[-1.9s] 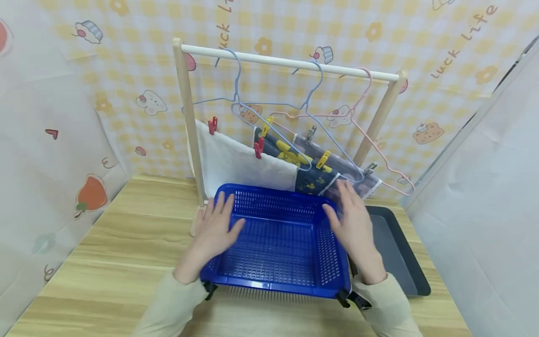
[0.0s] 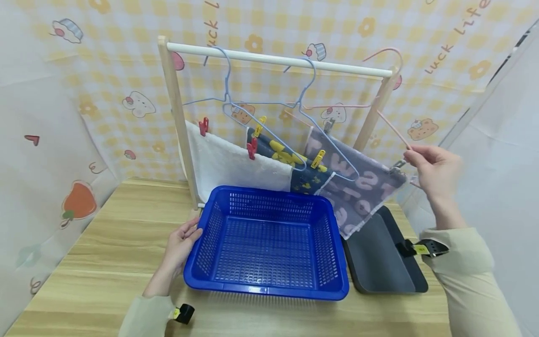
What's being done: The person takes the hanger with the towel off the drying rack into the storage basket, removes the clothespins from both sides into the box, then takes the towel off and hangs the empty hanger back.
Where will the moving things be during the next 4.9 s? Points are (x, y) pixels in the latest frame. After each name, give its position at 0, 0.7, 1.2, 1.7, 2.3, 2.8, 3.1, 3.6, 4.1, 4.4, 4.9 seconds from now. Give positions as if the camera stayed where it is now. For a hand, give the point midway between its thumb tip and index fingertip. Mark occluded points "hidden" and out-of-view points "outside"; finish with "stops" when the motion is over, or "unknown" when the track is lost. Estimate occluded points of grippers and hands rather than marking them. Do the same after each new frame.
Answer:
pink wire hanger: (375, 108) (459, 122) (456, 110) (452, 95) (316, 118) (294, 151) (293, 165) (284, 175) (281, 173) stops
gray towel with pink letters: (354, 185) (401, 208) (388, 208) (374, 209) (297, 207) (288, 221) (287, 233) (286, 241) (282, 241) stops
gray clothespin: (398, 167) (480, 198) (477, 193) (473, 187) (359, 178) (338, 197) (337, 209) (332, 220) (327, 216) (327, 218) (338, 211)
gray clothespin: (328, 125) (388, 142) (373, 139) (356, 136) (262, 153) (253, 180) (253, 199) (249, 214) (246, 212) stops
left hand: (195, 225) (195, 225) (195, 224) (195, 225) (190, 219) (178, 172) (194, 190) (197, 209) (192, 208) stops
right hand: (406, 148) (500, 175) unknown

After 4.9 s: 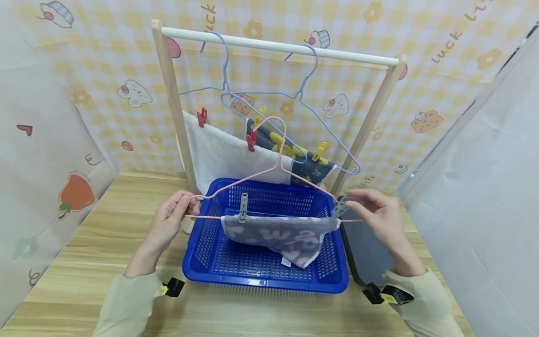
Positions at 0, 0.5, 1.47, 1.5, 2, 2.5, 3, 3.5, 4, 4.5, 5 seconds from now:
gray towel with pink letters: (280, 236) (279, 234) (279, 234) (279, 234) (280, 233) (273, 234) (266, 234) (268, 234) (277, 233) stops
gray clothespin: (340, 206) (380, 236) (363, 260) stops
gray clothespin: (243, 206) (240, 204) (241, 204) (241, 204) (242, 204) (243, 204) (244, 204) (252, 196) (326, 202) (376, 239) (381, 260)
right hand: (348, 201) (377, 226) (359, 255) (358, 255) (361, 213) (274, 204) (240, 202) (252, 193) (325, 206) (376, 241) (380, 256)

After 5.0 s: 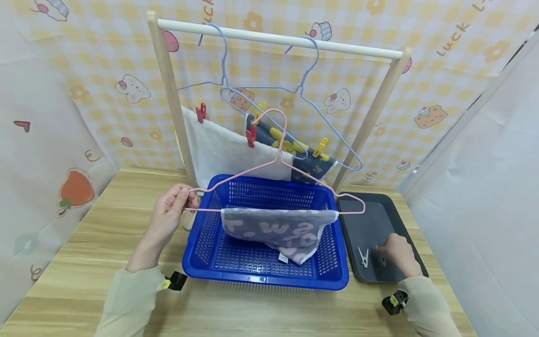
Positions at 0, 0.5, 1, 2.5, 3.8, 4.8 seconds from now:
pink wire hanger: (279, 160) (279, 160) (280, 160) (270, 145) (267, 144) (283, 163)
gray towel with pink letters: (280, 230) (279, 230) (281, 230) (284, 230) (273, 227) (260, 244)
left hand: (186, 194) (186, 193) (187, 193) (172, 185) (169, 185) (183, 193)
right hand: (381, 254) (378, 258) (350, 231) (324, 229) (315, 230) (357, 206)

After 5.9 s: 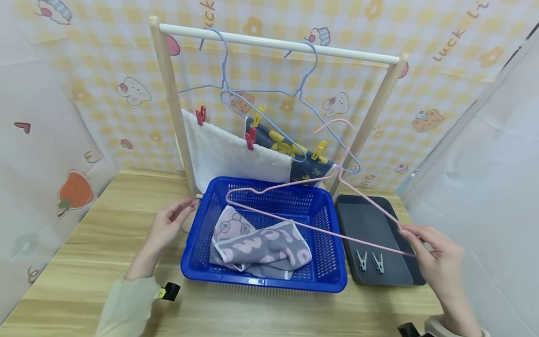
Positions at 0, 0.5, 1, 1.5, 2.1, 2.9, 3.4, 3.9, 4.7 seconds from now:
pink wire hanger: (337, 176) (390, 146) (452, 110) (392, 100) (380, 110) (371, 107) stops
blue wire hanger: (298, 95) (298, 95) (298, 95) (298, 95) (298, 95) (298, 95) (296, 97) (333, 83) (416, 83)
dark blue towel with yellow print: (291, 152) (291, 152) (291, 152) (291, 152) (291, 152) (291, 152) (289, 153) (321, 161) (376, 181)
yellow clothespin: (319, 150) (319, 150) (319, 150) (319, 150) (319, 150) (319, 150) (319, 151) (360, 143) (438, 161)
yellow clothespin: (258, 116) (258, 116) (258, 116) (258, 116) (258, 116) (258, 116) (257, 118) (287, 111) (339, 116)
left hand: (189, 204) (191, 213) stops

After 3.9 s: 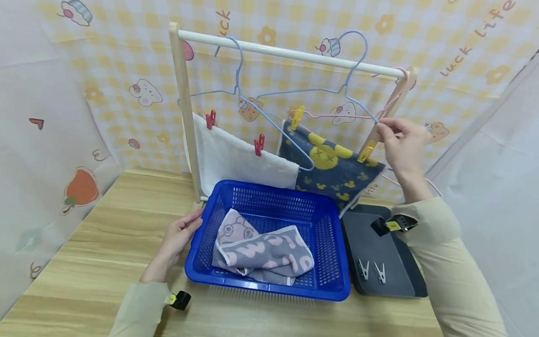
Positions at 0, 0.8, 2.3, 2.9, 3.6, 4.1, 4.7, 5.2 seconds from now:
blue wire hanger: (344, 93) (427, 97) hidden (337, 106) (290, 168) (278, 196) (276, 205) (273, 203)
dark blue towel with yellow print: (328, 168) (383, 190) hidden (309, 206) (284, 233) (274, 251) stops
yellow clothespin: (367, 152) (445, 174) hidden (373, 175) (324, 215) (315, 242) (313, 253) (313, 249)
yellow clothespin: (296, 118) (349, 125) hidden (262, 148) (238, 198) (233, 233) (232, 243) (231, 243)
left hand: (197, 215) (197, 216) (198, 215) (198, 216) (189, 200) (191, 220) (193, 231) (193, 230)
right hand: (377, 121) (475, 135) unknown

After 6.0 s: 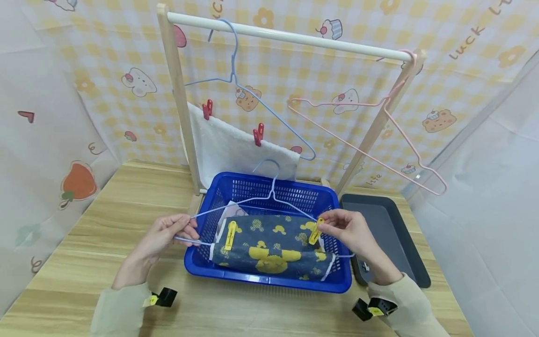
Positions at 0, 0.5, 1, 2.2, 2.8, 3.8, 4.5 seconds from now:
yellow clothespin: (317, 231) (368, 225) (395, 251) (396, 266) stops
yellow clothespin: (230, 236) (229, 234) (230, 234) (230, 233) (231, 233) (231, 234) (236, 224)
right hand: (318, 225) (366, 218) (394, 247) unknown

